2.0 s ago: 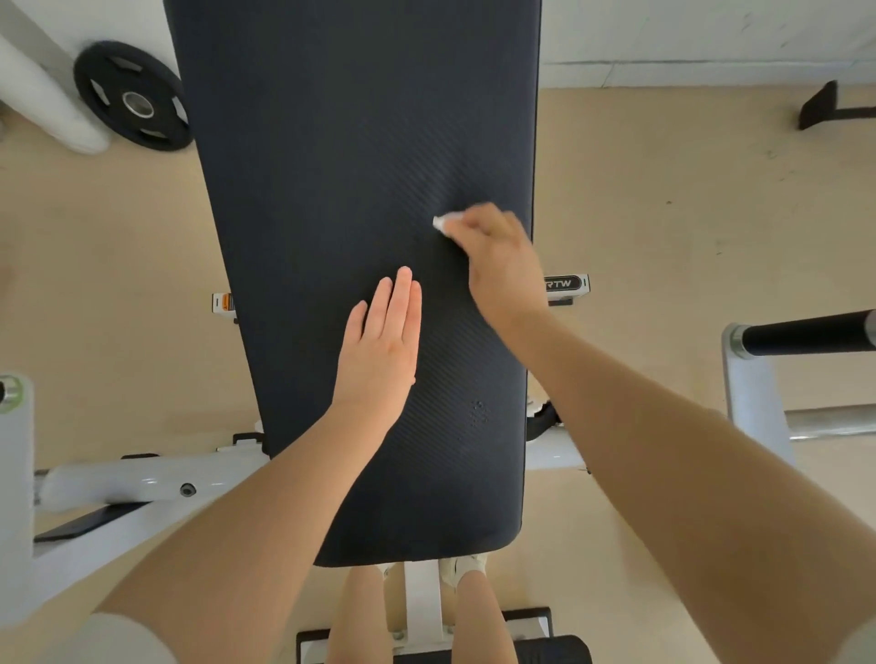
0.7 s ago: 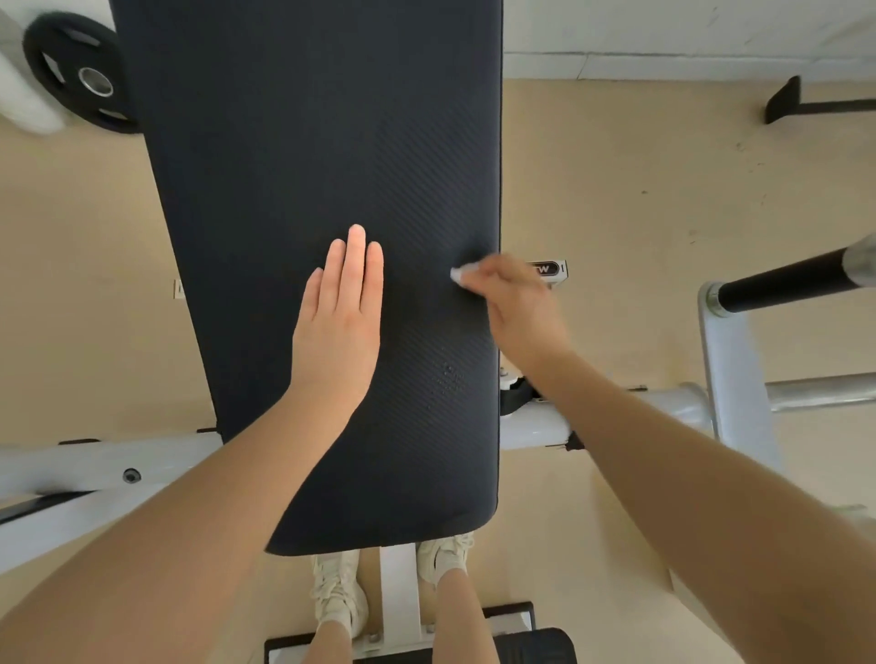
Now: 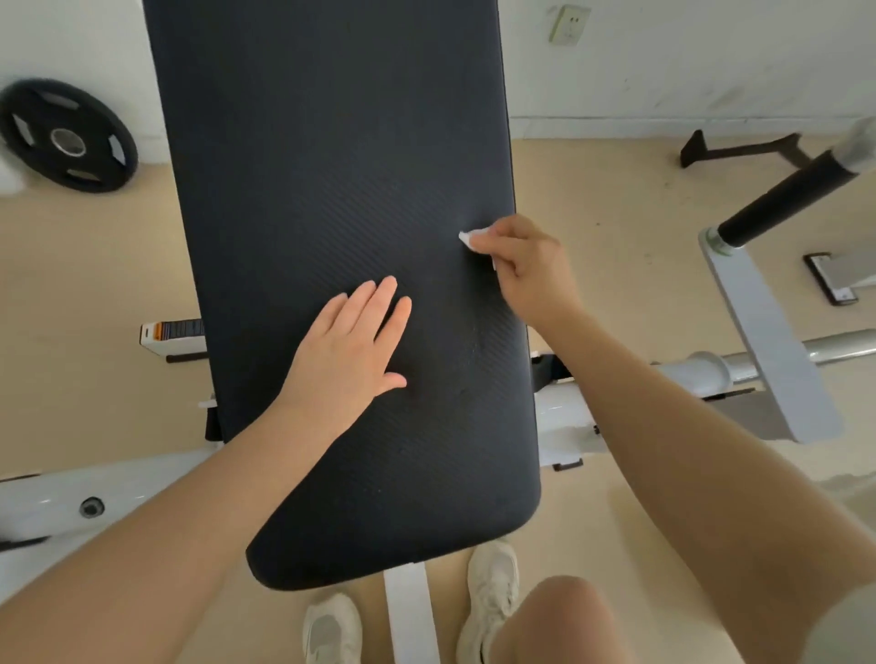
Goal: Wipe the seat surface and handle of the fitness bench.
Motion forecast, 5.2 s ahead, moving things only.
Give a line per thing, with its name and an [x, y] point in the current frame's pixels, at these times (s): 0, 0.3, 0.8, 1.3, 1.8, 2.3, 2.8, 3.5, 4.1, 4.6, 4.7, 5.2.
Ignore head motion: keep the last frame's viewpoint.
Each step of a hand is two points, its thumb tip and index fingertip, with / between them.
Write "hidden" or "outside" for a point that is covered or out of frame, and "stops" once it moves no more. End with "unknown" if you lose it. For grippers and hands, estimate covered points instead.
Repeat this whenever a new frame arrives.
small white wipe: [471, 238] [471, 372] [432, 350] [404, 159] [285, 221] [416, 230] [383, 389] [343, 357] [312, 409] [275, 344] [273, 391] [224, 302]
left hand: [399, 378]/[402, 289] [394, 382]/[391, 301] [369, 400]/[342, 308] [359, 362]/[308, 252] [340, 367]/[259, 271] [349, 442]/[314, 346] [347, 438]/[312, 347] [346, 435]/[309, 346] [324, 439]/[268, 360] [294, 430]/[213, 353] stops
right hand: [501, 250]/[471, 241] [492, 369]/[469, 370] [456, 347]/[434, 348] [433, 169]/[415, 143] [307, 226]/[271, 191] [443, 242]/[411, 215] [399, 384]/[375, 375] [359, 351]/[330, 343] [317, 408]/[304, 397] [289, 342]/[277, 337] [300, 396]/[277, 387] [235, 303]/[223, 296]

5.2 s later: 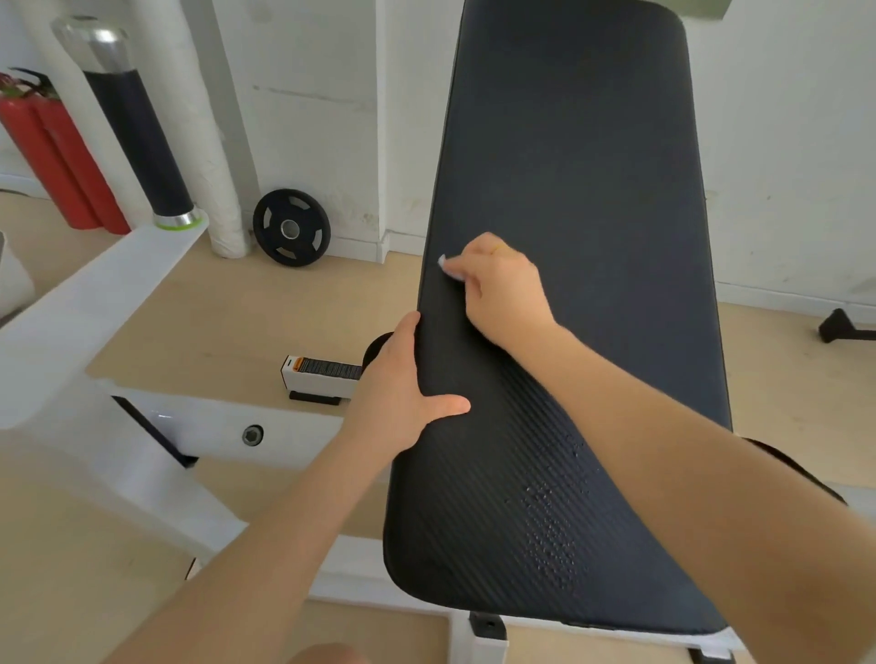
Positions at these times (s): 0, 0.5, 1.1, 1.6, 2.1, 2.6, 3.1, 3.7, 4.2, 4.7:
small white wipe: [446, 264] [441, 274] [495, 318] [461, 468] [493, 490] [544, 365] [586, 378] [577, 467] [609, 509] [622, 415]
left hand: [468, 397]/[417, 304] [389, 348]/[403, 332] [397, 391]/[420, 345] [449, 474]/[433, 365] [467, 506]/[432, 376] [468, 500]/[476, 403] [537, 535]/[536, 415] [541, 534]/[540, 420] [623, 501]/[594, 383] [616, 512]/[598, 402]
right hand: [458, 263]/[444, 262] [462, 268]/[439, 260] [514, 318]/[488, 306] [487, 468]/[454, 458] [520, 493]/[497, 485] [572, 372]/[549, 363] [615, 385]/[588, 368] [612, 470]/[580, 454] [621, 507]/[599, 506] [651, 410]/[629, 410]

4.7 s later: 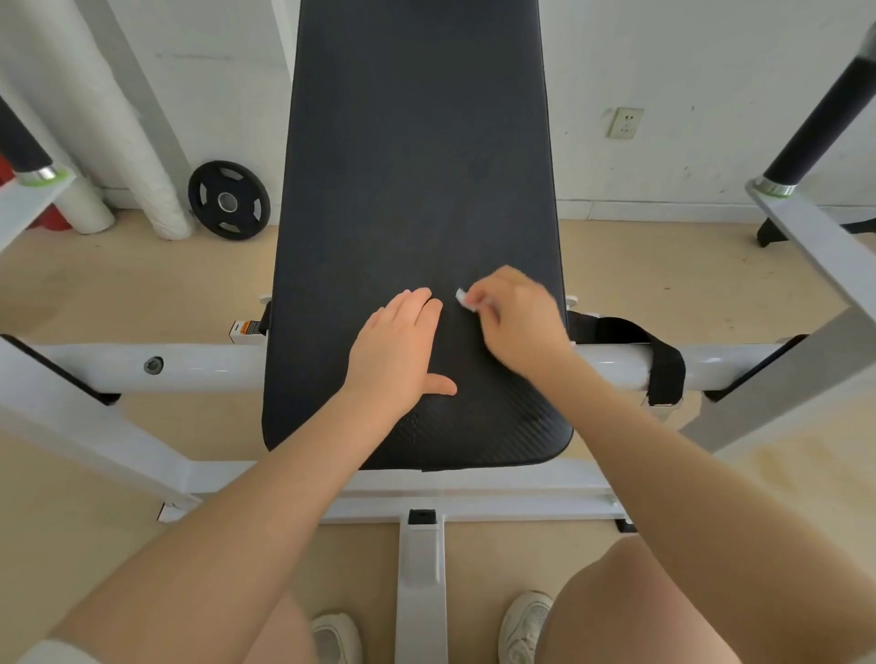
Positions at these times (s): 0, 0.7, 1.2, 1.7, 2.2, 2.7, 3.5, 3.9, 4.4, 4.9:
small white wipe: [464, 298] [486, 347] [506, 200] [512, 290] [527, 414] [507, 385] [460, 449] [437, 370] [441, 274] [411, 283]
left hand: [458, 378]/[440, 289] [461, 376]/[442, 289] [464, 377]/[444, 286] [462, 375]/[442, 288] [460, 377]/[439, 290] [457, 372]/[434, 289] [385, 462]/[340, 365] [386, 461]/[342, 363] [379, 464]/[345, 361] [344, 442]/[316, 340]
right hand: [484, 289]/[472, 295] [502, 332]/[492, 341] [533, 196]/[513, 193] [536, 286]/[512, 289] [547, 413]/[529, 420] [520, 383]/[513, 390] [477, 443]/[465, 444] [453, 364]/[442, 360] [457, 271]/[446, 263] [433, 279]/[415, 271]

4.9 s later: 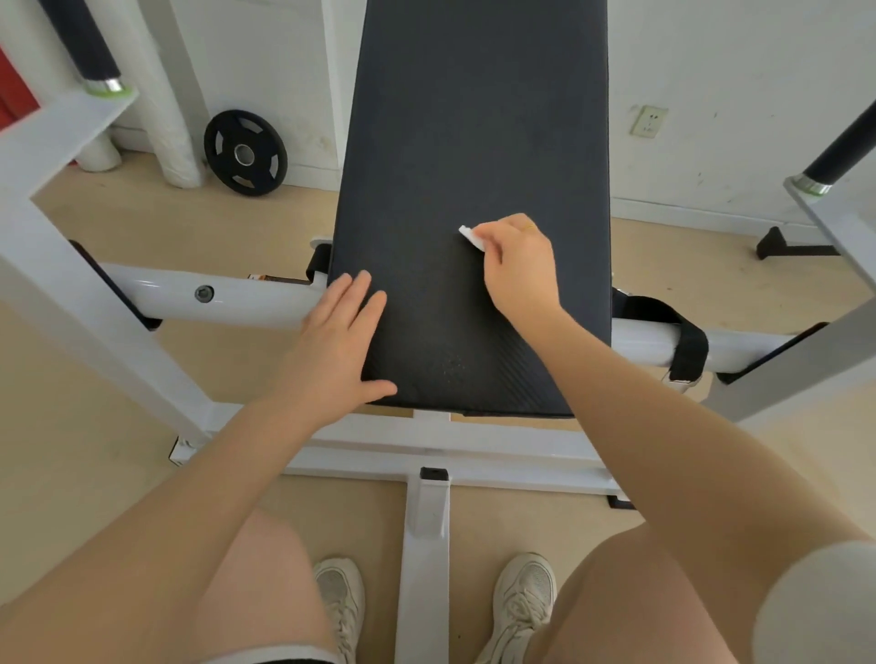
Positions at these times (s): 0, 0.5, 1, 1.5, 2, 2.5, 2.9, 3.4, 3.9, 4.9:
small white wipe: [471, 237] [408, 376] [425, 389] [415, 367] [372, 307] [361, 203] [332, 366] [318, 365] [467, 412] [458, 334]
left hand: [400, 379]/[380, 280] [389, 386]/[359, 280] [387, 384]/[356, 282] [388, 385]/[356, 284] [365, 388]/[333, 300] [348, 384]/[327, 298] [296, 329]/[332, 307] [279, 317]/[317, 313] [393, 405]/[348, 324] [401, 393]/[371, 342]
right hand: [495, 234]/[474, 226] [434, 375]/[409, 375] [454, 389]/[430, 389] [439, 378]/[419, 365] [388, 307]/[371, 299] [387, 202]/[365, 190] [365, 378]/[336, 365] [353, 387]/[329, 370] [477, 417]/[466, 403] [475, 341]/[458, 327]

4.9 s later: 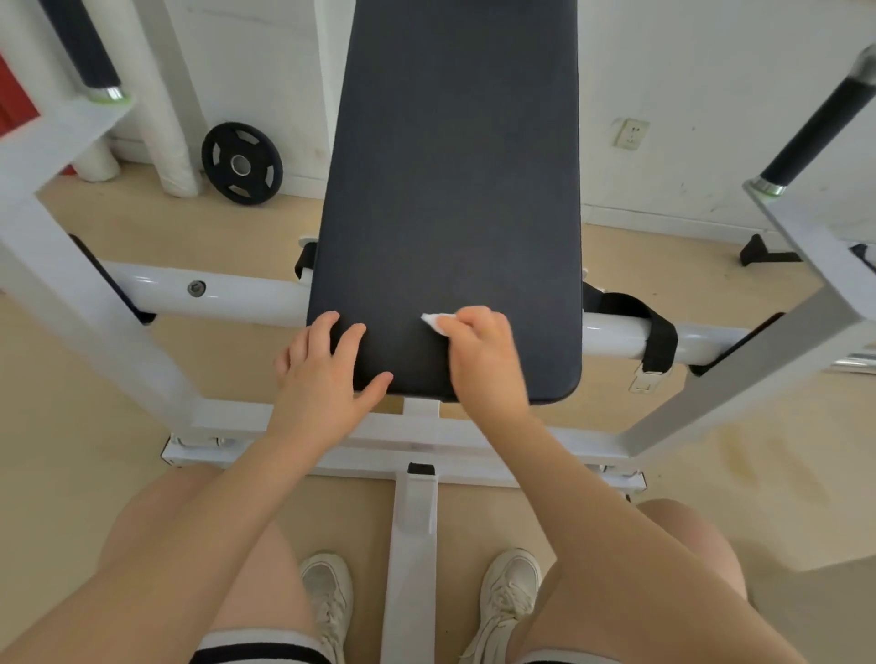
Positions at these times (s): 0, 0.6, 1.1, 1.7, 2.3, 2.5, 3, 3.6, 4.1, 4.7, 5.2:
small white wipe: [435, 322] [444, 297] [321, 146] hidden hidden hidden hidden outside outside outside outside
left hand: [382, 378]/[353, 330] [337, 315]/[337, 286] [305, 197]/[315, 187] [321, 216]/[330, 223] [330, 149]/[328, 163] [345, 143]/[337, 163] [337, 99]/[333, 115] outside/[348, 8] outside outside outside
right hand: [450, 328]/[436, 316] [457, 296]/[445, 298] [342, 138]/[327, 139] [331, 111]/[329, 131] [324, 84]/[348, 91] [327, 74]/[354, 81] [359, 29]/[367, 26] outside outside outside outside

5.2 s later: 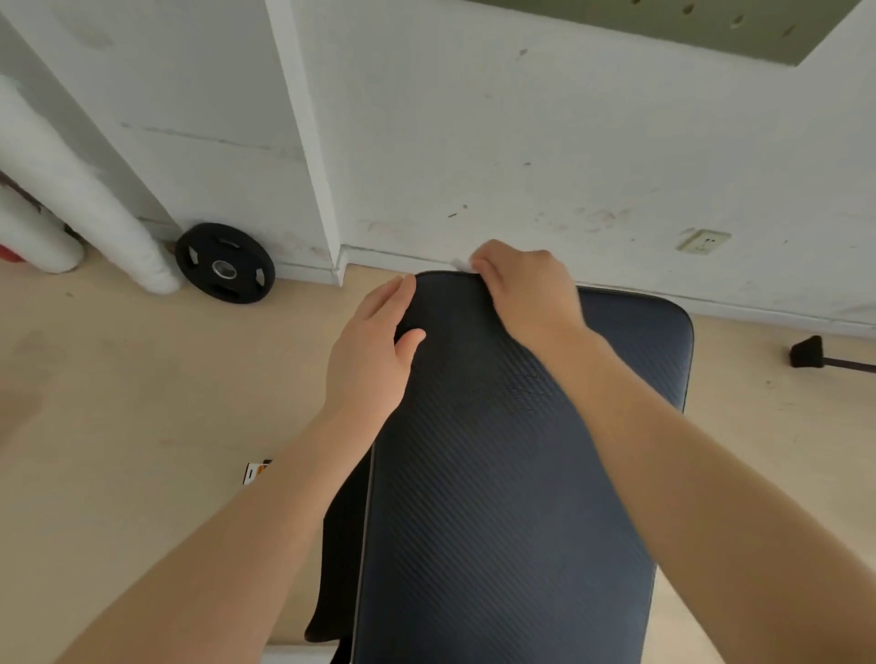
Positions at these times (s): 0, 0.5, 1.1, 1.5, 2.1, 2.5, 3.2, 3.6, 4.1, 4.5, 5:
small white wipe: [465, 264] [584, 278] [702, 331] [678, 491] [648, 560] [631, 655] outside outside outside outside outside
left hand: [417, 324]/[407, 266] [453, 325]/[440, 265] [601, 424]/[605, 347] [624, 542]/[652, 455] [608, 592]/[644, 503] [615, 576]/[657, 500] outside/[631, 630] outside outside outside outside
right hand: [480, 255]/[478, 257] [601, 272]/[608, 274] [699, 335]/[696, 354] [678, 473]/[667, 490] [658, 556]/[636, 548] [643, 649]/[624, 628] outside outside outside outside outside

